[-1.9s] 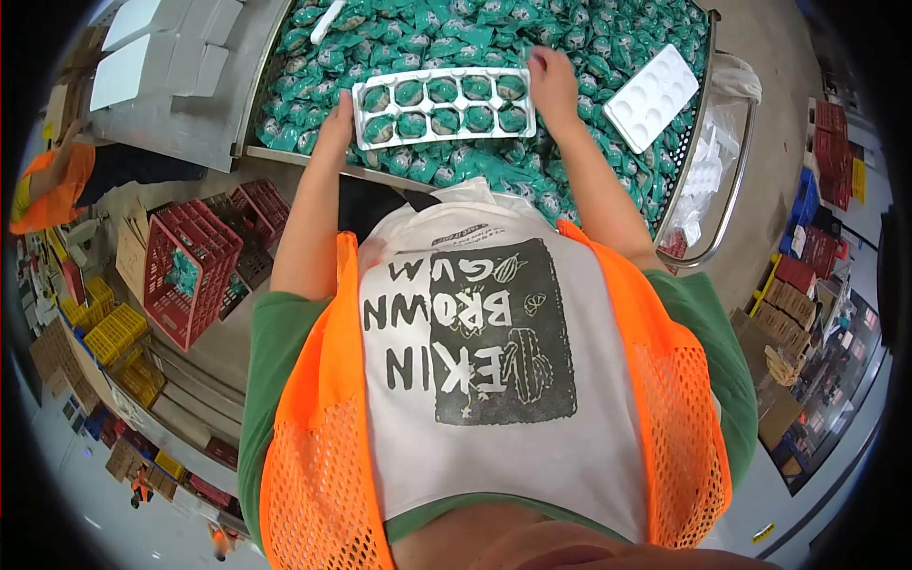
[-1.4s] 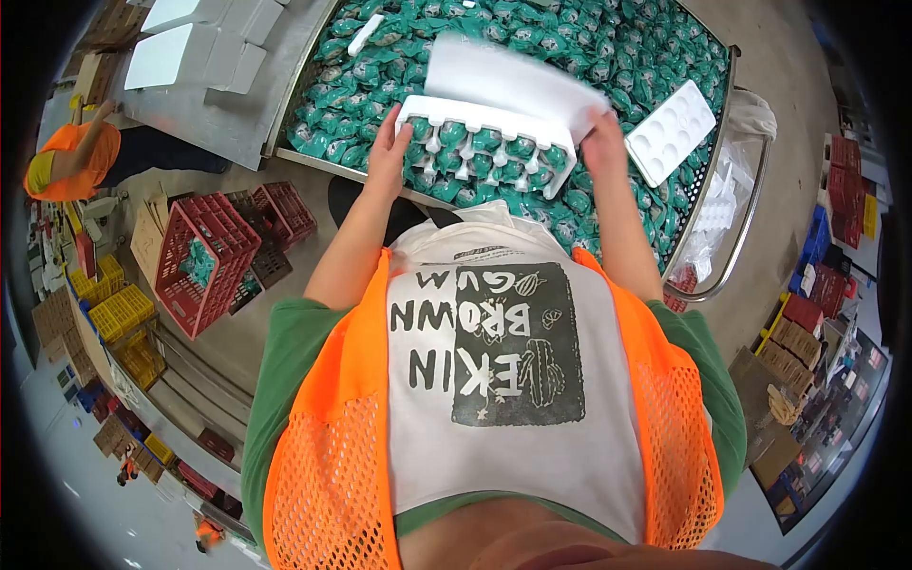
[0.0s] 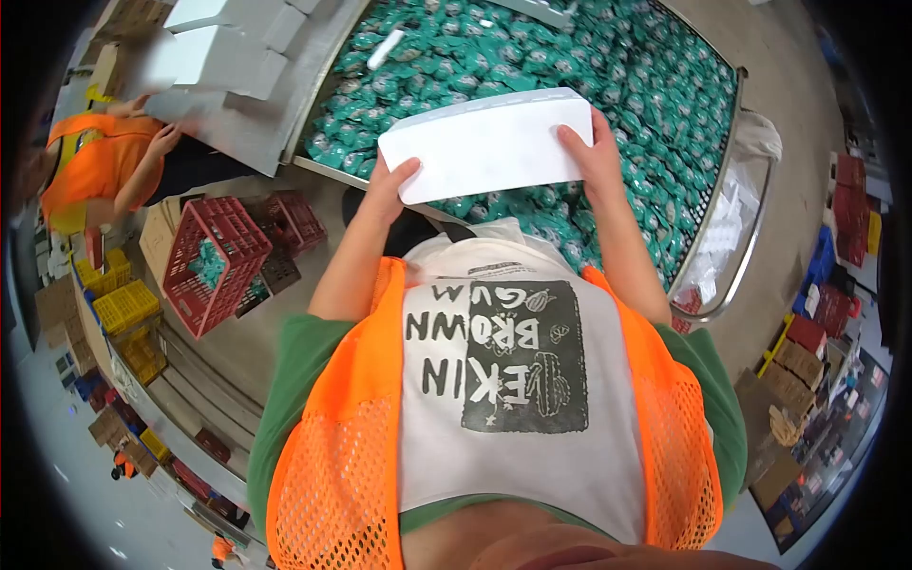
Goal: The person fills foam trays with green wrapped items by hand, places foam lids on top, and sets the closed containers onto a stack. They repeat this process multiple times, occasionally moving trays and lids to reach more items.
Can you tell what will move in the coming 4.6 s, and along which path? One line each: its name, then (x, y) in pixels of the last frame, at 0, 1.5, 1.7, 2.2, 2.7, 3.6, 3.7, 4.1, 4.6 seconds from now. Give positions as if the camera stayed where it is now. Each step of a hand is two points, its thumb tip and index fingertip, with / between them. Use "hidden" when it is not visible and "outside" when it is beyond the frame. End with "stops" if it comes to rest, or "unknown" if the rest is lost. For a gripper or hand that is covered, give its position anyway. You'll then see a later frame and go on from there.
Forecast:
white foam tray: (484, 111) (297, 78) stops
white foam lid: (487, 151) (275, 73) stops
left hand: (415, 162)/(408, 137) (255, 109)/(260, 105) (251, 112)/(259, 110) (269, 86)/(244, 87) (681, 463)/(709, 482) (482, 173)/(489, 127) (456, 180)/(457, 143) (450, 173)/(443, 144) (441, 173)/(439, 163)
right hand: (557, 130)/(574, 105) (580, 256)/(574, 240) (580, 255)/(573, 239) (581, 257)/(573, 240) (580, 256)/(572, 239) (580, 266)/(579, 244) (579, 266)/(578, 245) (579, 268)/(578, 249) (575, 268)/(571, 247)

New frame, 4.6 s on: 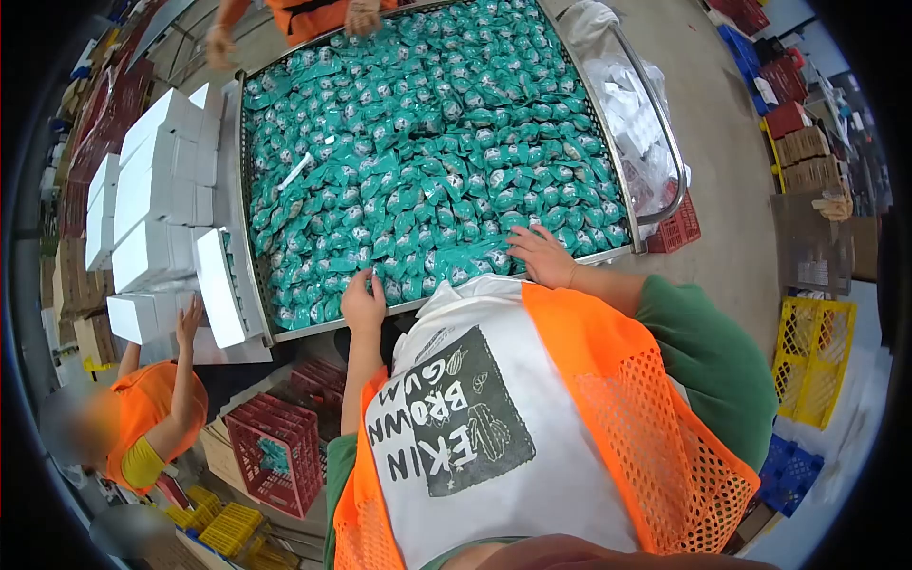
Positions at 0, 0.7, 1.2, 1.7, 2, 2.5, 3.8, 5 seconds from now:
right hand: (530, 264)/(512, 252) (529, 257)/(512, 251) (523, 261)/(512, 252) (534, 257)/(512, 251) (535, 257)/(512, 251) (529, 259)/(512, 252) (526, 258)/(513, 250) (519, 182)/(523, 162)

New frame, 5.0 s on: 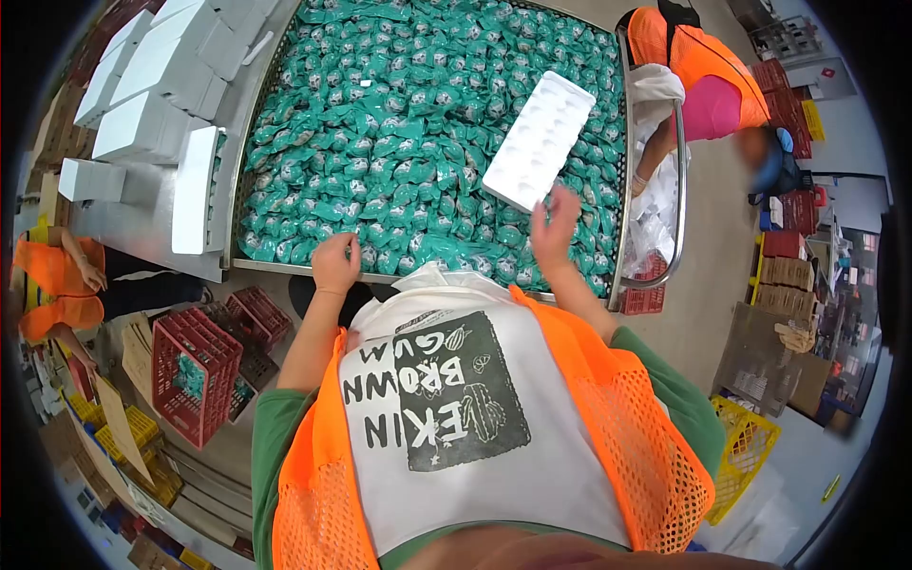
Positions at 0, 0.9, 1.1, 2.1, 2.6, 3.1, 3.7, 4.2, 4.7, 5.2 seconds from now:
white foam tray: (539, 141) (453, 200) (456, 205) (435, 232) (433, 233) (433, 233) (404, 236) (364, 169) (364, 171) (334, 177)
white foam lid: hidden hidden hidden hidden hidden hidden hidden (531, 199) (543, 189) (514, 164)
left hand: (354, 242)/(353, 240) (358, 241)/(360, 230) (361, 243)/(362, 233) (356, 244)/(359, 235) (354, 243)/(356, 237) (361, 243)/(346, 212) (358, 241)/(342, 216) (311, 222)/(311, 210) (306, 224)/(308, 212) (305, 227)/(317, 216)
right hand: (539, 206)/(551, 190) (492, 197)/(478, 172) (496, 202)/(481, 176) (471, 226)/(457, 202) (470, 226)/(457, 201) (462, 228)/(449, 208) (474, 246)/(467, 231) (512, 238)/(527, 194) (512, 215)/(518, 176) (574, 184)/(576, 144)

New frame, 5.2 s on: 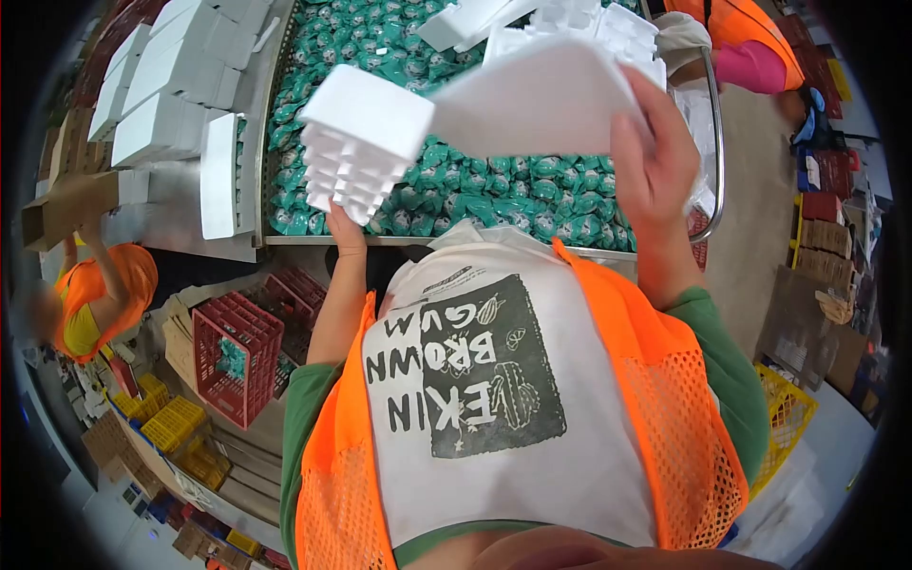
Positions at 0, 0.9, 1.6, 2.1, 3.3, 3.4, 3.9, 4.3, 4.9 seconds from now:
white foam tray: (359, 145) (406, 180) (439, 168) (368, 173) (372, 165) stops
green wrapped item: hidden hidden (300, 136) (281, 132) (342, 150) (342, 151) (341, 154) (342, 153) hidden
green wrapped item: hidden hidden hidden hidden hidden (329, 104) (319, 105) (361, 103) (289, 133)
left hand: (333, 196)/(345, 185) (333, 195)/(323, 175) (301, 149)/(299, 130) (247, 144)/(261, 130) (333, 163)/(330, 148) (332, 163)/(329, 146) (329, 166)/(329, 151) (327, 165)/(332, 152) (267, 155)/(281, 133)
right hand: (602, 118)/(598, 75) (466, 170)/(465, 152) (491, 208)/(495, 196) (409, 162)/(419, 153) (372, 120)/(380, 101) (335, 116)/(332, 98) (323, 105)/(321, 90) (360, 100)/(364, 87) (295, 163)/(271, 119)

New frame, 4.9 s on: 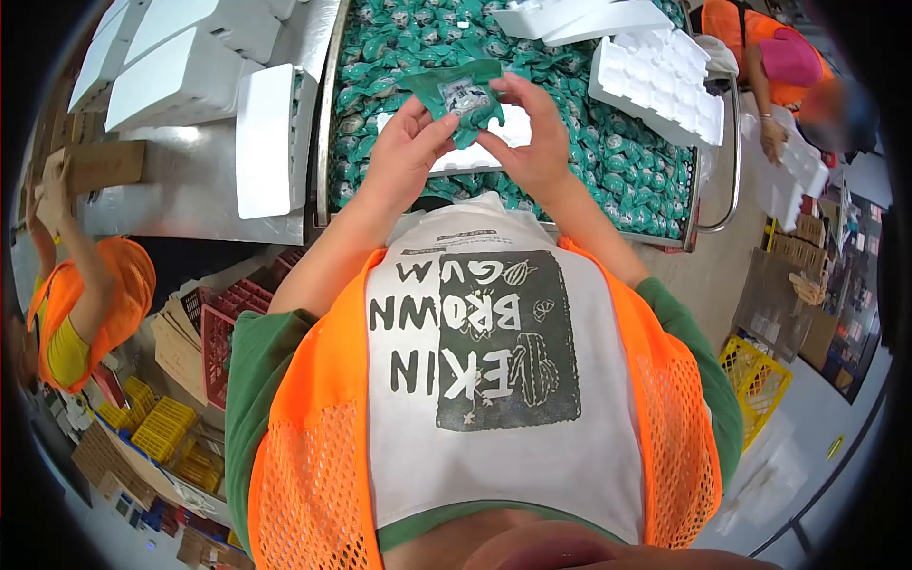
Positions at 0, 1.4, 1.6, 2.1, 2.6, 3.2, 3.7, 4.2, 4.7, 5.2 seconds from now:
green wrapped item: (460, 97) (405, 121) (413, 123) (432, 127) stops
green wrapped item: hidden hidden hidden hidden (401, 77) (468, 121) (462, 123) (462, 123) (458, 124) hidden
green wrapped item: hidden hidden hidden hidden (340, 100) (364, 141) (365, 143) (404, 155) (402, 161) (424, 122)
left hand: (453, 118)/(455, 95) (384, 142)/(382, 131) (377, 152)/(372, 139) (340, 107)/(337, 93) (352, 113)/(338, 97) (352, 158)/(357, 148) (347, 162)/(355, 154) (403, 171)/(396, 152) (401, 165)/(401, 152) (409, 146)/(393, 112)
right hand: (479, 135)/(496, 81) (404, 133)/(396, 109) (399, 144)/(393, 124) (394, 126)/(390, 112) (404, 80)/(402, 62) (467, 134)/(464, 110) (459, 132)/(462, 123) (458, 133)/(458, 123) (445, 114)/(462, 115) (447, 96)/(454, 100)

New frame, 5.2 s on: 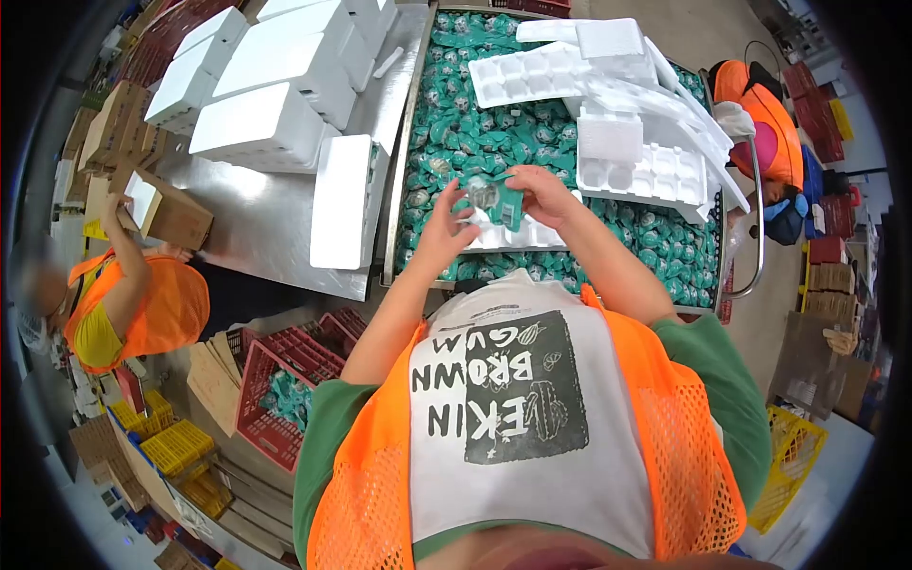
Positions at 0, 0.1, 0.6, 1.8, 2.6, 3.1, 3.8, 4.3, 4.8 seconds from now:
green wrapped item: (490, 199) (485, 208) (468, 210) (453, 227) (453, 227) (453, 227) hidden hidden hidden
green wrapped item: hidden hidden hidden hidden (418, 183) (404, 186) (494, 236) stops
green wrapped item: hidden hidden hidden hidden hidden (439, 133) (551, 217) (516, 235) (517, 234)
left hand: (474, 220)/(461, 190) (466, 216)/(468, 195) (465, 209)/(465, 188) (471, 245)/(445, 184) (415, 182)/(412, 171) (387, 190)/(394, 178) (485, 240)/(490, 223) (490, 248)/(493, 232) (492, 244)/(492, 232)
right hand: (507, 179)/(512, 182) (506, 183)/(507, 186) (484, 215)/(479, 192) (487, 212)/(481, 205) (416, 184)/(407, 158) (444, 137)/(436, 121) (561, 217)/(557, 205) (514, 244)/(517, 228) (597, 231)/(599, 224)

